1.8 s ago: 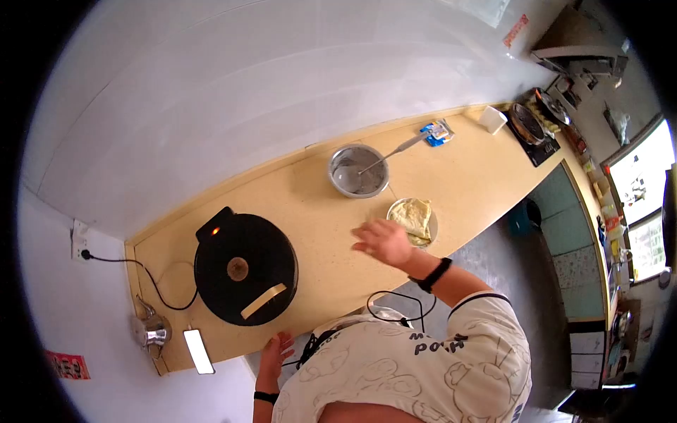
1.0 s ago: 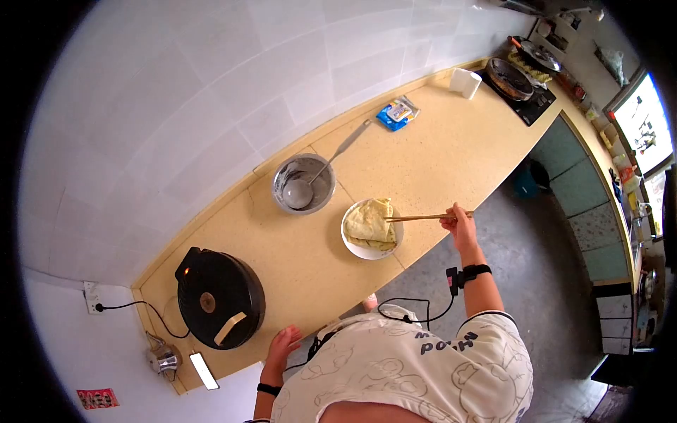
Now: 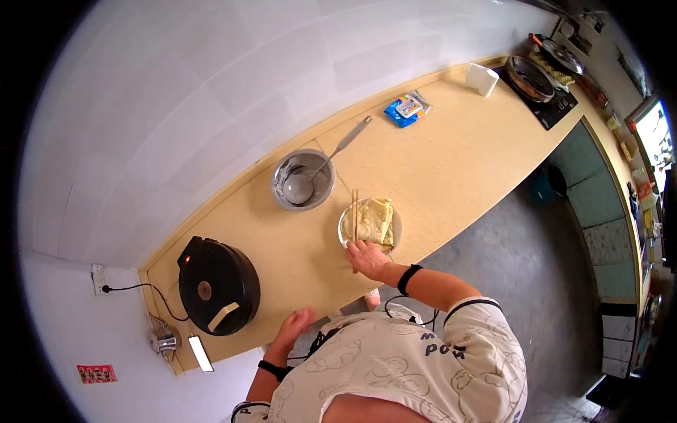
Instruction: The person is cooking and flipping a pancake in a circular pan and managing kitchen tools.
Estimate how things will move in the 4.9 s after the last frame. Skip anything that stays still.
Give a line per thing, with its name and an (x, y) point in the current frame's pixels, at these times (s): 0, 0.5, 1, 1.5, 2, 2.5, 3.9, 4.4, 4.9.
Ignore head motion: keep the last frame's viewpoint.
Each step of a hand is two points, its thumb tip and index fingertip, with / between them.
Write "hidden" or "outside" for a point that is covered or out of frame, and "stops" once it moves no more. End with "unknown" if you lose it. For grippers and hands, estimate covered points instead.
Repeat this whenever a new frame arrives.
stainless steel mixing bowl: (303, 180) (303, 180) (305, 179) (345, 198) (585, 296) (636, 277) (649, 221) (645, 219) (644, 218)
long-handled metal ladle: (326, 162) (326, 162) (332, 162) (387, 187) (592, 285) (634, 284) (648, 234) (645, 230) (647, 227)
left hand: (305, 308)/(310, 307) (299, 215)/(307, 221) (295, 196)/(301, 197) (310, 215)/(322, 219) (566, 307)/(560, 307) (629, 272)/(627, 277) (646, 216)/(645, 218) (642, 215)/(641, 218) (641, 214)/(639, 216)
right hand: (355, 265)/(352, 251) (380, 265)/(374, 250) (477, 339)/(488, 331) (528, 367)/(539, 363) (600, 395)/(608, 390) (621, 374)/(627, 371) (655, 261)/(658, 259) (651, 245)/(651, 241) (649, 239)/(647, 240)

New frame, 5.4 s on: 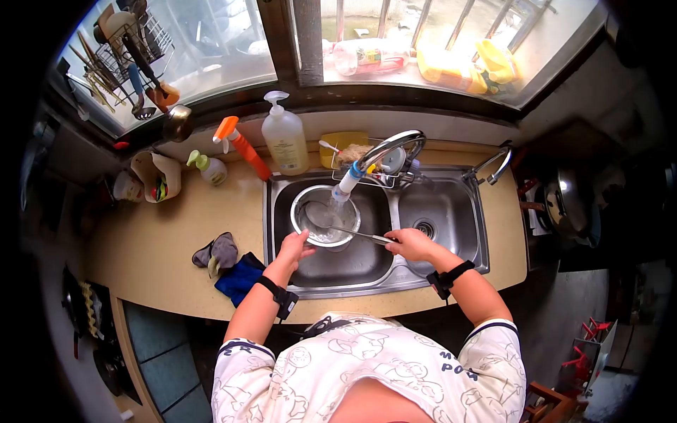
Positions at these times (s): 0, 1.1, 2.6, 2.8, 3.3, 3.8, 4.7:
stainless steel mixing bowl: (325, 216) (326, 225) (312, 236) stops
long-handled metal ladle: (352, 232) (355, 236) (345, 241) (347, 239) (354, 242) (344, 242) (354, 248)
left hand: (307, 228)/(311, 231) (314, 235)/(317, 237) (326, 214)/(332, 212) (322, 216)/(324, 208) (323, 226)/(327, 225) (314, 200)/(319, 201) (323, 209)/(329, 208)
right hand: (388, 244)/(387, 237) (387, 262)/(383, 267) (375, 271)/(382, 266) (389, 269)/(388, 262) (391, 262)/(385, 245) (375, 263)/(374, 266) (397, 272)/(387, 255)

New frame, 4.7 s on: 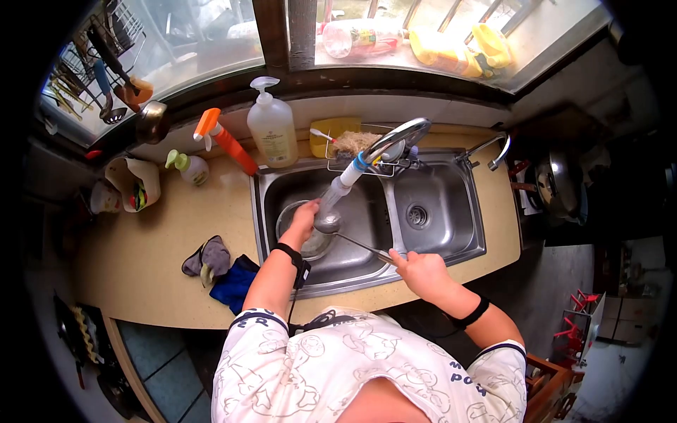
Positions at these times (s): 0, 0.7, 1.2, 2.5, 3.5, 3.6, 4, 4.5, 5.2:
stainless steel mixing bowl: (306, 229) (306, 229) (306, 229) (306, 229) (308, 225) (312, 221) (306, 211) (307, 205) (304, 200)
long-handled metal ladle: (360, 243) (357, 232) (356, 229) (344, 243) (438, 235) stops
left hand: (316, 201)/(322, 199) (321, 198)/(320, 190) (305, 191)/(303, 196) (302, 204)/(298, 204) (298, 237)/(297, 241) (302, 232)/(302, 236) (297, 230)/(299, 230) (303, 232)/(289, 224) (296, 228)/(286, 220)
right hand: (406, 265)/(395, 248) (395, 253)/(386, 255) (403, 254)/(395, 259) (371, 271)/(371, 277) (451, 267)/(455, 268) (454, 264)/(460, 262) (450, 258)/(457, 257) (333, 230)/(336, 231) (302, 223)/(301, 222)

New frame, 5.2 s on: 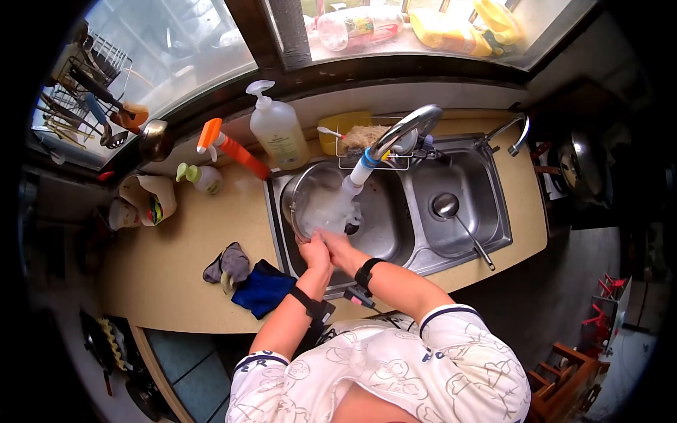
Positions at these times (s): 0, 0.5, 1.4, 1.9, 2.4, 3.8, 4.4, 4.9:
stainless steel mixing bowl: (318, 201) (324, 204) (332, 207) (327, 203) (325, 203) (325, 210) (319, 212) (317, 206)
left hand: (313, 229)/(303, 221) (317, 229)/(314, 224) (324, 231)/(326, 229) (319, 230)/(315, 224) (323, 229)/(321, 222) (321, 238)/(326, 240) (313, 236)/(321, 241) (326, 235)/(319, 234)
right hand: (318, 224)/(318, 223) (331, 227)/(333, 229) (337, 229)/(338, 234) (340, 218)/(344, 223) (347, 206)/(356, 211) (337, 227)/(341, 227) (336, 224)/(351, 212) (325, 233)/(327, 234)

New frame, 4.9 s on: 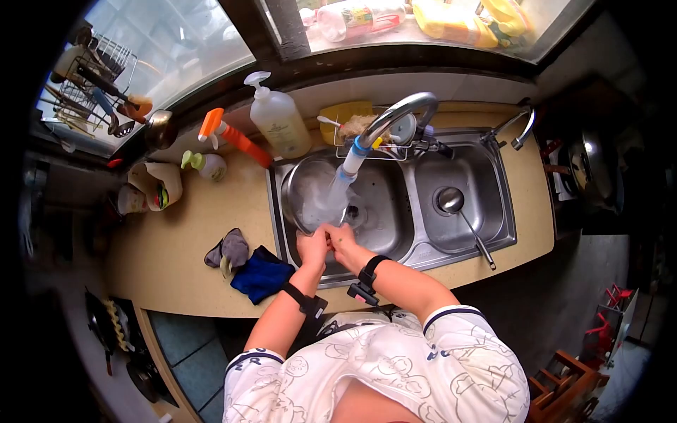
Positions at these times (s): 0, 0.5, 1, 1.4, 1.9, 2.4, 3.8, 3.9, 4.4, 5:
stainless steel mixing bowl: (314, 195) (316, 200) (312, 194) (323, 192) (321, 200) (334, 209) (336, 207) (337, 205) (334, 209) (324, 214)
left hand: (323, 224)/(317, 223) (318, 225)/(323, 227) (314, 221)/(319, 223) (316, 214)/(308, 218) (316, 230)/(302, 213) (316, 221)/(318, 221) (331, 193)/(312, 181) (333, 187)/(316, 176) (311, 183)/(315, 186) (294, 198)/(302, 203)
right hand: (323, 222)/(324, 223) (344, 190)/(353, 195) (340, 197)/(351, 204) (343, 203)/(348, 199) (344, 200)/(356, 195) (335, 219)/(335, 217) (334, 201)/(328, 190) (337, 199)/(330, 187) (343, 186)/(338, 188) (332, 177)/(332, 175)

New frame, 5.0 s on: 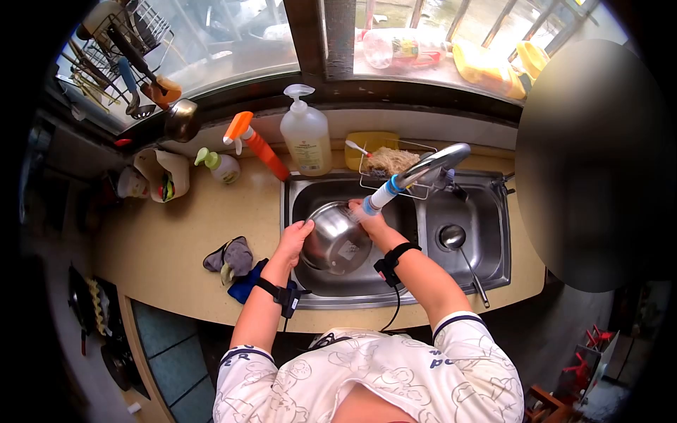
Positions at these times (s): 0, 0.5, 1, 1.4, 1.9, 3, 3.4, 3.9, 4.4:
stainless steel mixing bowl: (336, 238) (355, 228) (345, 220) (337, 219) (348, 229) (357, 234) (364, 228) (348, 223) (354, 239)
left hand: (311, 218)/(317, 224) (334, 207)/(338, 214) (316, 214)/(326, 212) (317, 215)/(330, 211) (310, 216)/(325, 222) (332, 236)/(334, 236) (339, 231)/(348, 237) (324, 226)/(327, 226) (337, 231)/(321, 221)
right hand: (349, 201)/(348, 200) (367, 199)/(368, 193) (368, 208)/(363, 207) (359, 204)/(359, 206) (379, 216)/(374, 219) (357, 272)/(359, 267) (351, 235)/(357, 217) (343, 248)/(343, 238) (368, 272)/(371, 271)

